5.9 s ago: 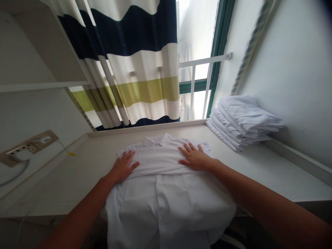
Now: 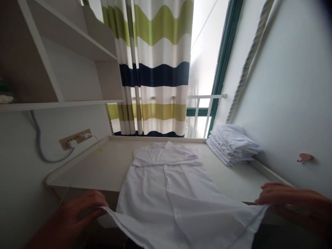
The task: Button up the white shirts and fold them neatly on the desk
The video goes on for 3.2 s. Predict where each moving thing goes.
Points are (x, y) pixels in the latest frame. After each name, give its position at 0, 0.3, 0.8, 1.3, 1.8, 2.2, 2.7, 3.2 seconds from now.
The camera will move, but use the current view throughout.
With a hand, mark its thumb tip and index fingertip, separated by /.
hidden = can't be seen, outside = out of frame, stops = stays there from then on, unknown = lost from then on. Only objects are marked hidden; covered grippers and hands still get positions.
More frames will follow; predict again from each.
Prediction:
white button-up shirt: (171, 197) (169, 169) (166, 161) (166, 159) (169, 158) (170, 159) (169, 161) (166, 163)
left hand: (106, 210)/(107, 211) (130, 153)/(127, 155) (142, 140)/(139, 143) (142, 141)/(140, 141) (149, 161)/(152, 154) (151, 164)/(153, 157) (148, 164)/(147, 158) (150, 150)/(148, 147)

